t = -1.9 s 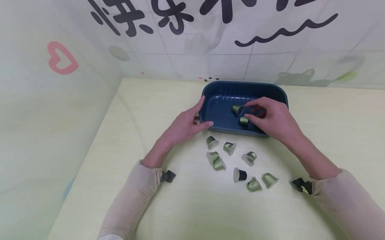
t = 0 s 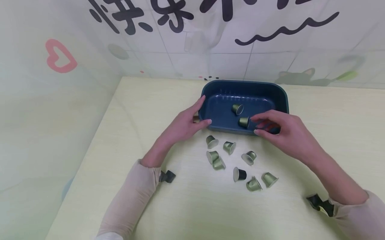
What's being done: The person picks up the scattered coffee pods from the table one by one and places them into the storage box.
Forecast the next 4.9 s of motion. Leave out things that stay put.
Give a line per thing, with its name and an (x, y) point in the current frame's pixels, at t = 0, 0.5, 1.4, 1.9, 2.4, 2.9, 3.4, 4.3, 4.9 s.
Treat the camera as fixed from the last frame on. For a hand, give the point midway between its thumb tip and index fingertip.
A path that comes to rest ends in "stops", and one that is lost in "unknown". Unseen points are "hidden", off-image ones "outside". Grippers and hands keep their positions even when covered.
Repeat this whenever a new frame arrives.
right hand: (248, 127) (252, 132) (254, 144) (256, 148) (256, 151) (256, 158) (257, 161) (258, 170) (258, 175)

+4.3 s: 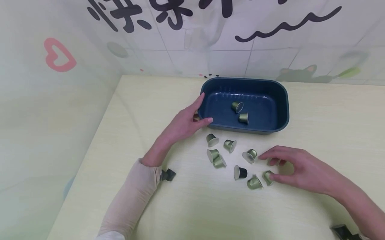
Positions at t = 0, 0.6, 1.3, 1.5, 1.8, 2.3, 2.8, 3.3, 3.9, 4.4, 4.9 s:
green metallic coffee pod: (268, 177) (268, 177) (270, 176) (270, 176) (270, 176) (269, 175) (268, 173) (268, 171) (268, 165) (270, 160) (269, 157)
right hand: (258, 168) (259, 174) (258, 176) (258, 177) (259, 179) (258, 179) (258, 177) (257, 174) (257, 168) (260, 164) (259, 162)

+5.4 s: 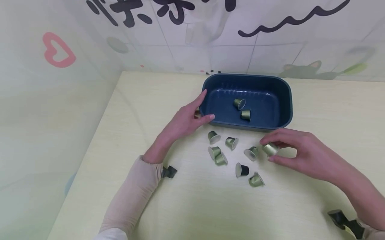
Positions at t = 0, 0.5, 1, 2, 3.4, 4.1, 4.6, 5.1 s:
green metallic coffee pod: (270, 149) (269, 143) (269, 137) (273, 122) (268, 110) (265, 108) (264, 106) (261, 106)
right hand: (259, 153) (259, 146) (260, 140) (263, 124) (259, 112) (256, 109) (256, 107) (253, 107)

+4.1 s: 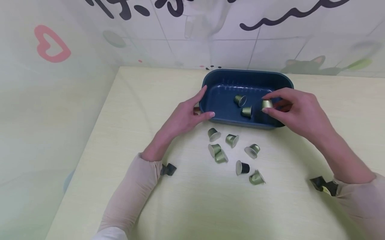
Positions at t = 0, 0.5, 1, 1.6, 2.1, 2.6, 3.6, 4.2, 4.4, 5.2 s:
green metallic coffee pod: (267, 105) (266, 103) (263, 103) (258, 101) (255, 100) (253, 101) (251, 103) stops
right hand: (258, 106) (257, 104) (254, 104) (250, 100) (248, 99) (246, 98) (245, 102) (245, 104) (244, 104) (250, 89)

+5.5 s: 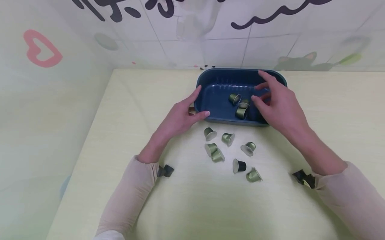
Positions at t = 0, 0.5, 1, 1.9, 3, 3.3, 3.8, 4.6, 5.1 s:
right hand: (250, 84) (253, 89) (255, 100) (253, 129) (247, 147) (245, 148) (243, 151) stops

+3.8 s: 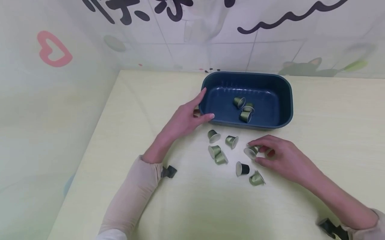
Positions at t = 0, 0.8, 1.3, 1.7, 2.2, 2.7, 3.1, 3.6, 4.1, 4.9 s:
green metallic coffee pod: (251, 151) (250, 151) (250, 150) (252, 147) (255, 139) (257, 131) (262, 121) (264, 116) (268, 109) (264, 106)
right hand: (247, 153) (245, 151) (245, 150) (247, 148) (250, 140) (252, 134) (257, 124) (259, 118) (262, 111) (258, 107)

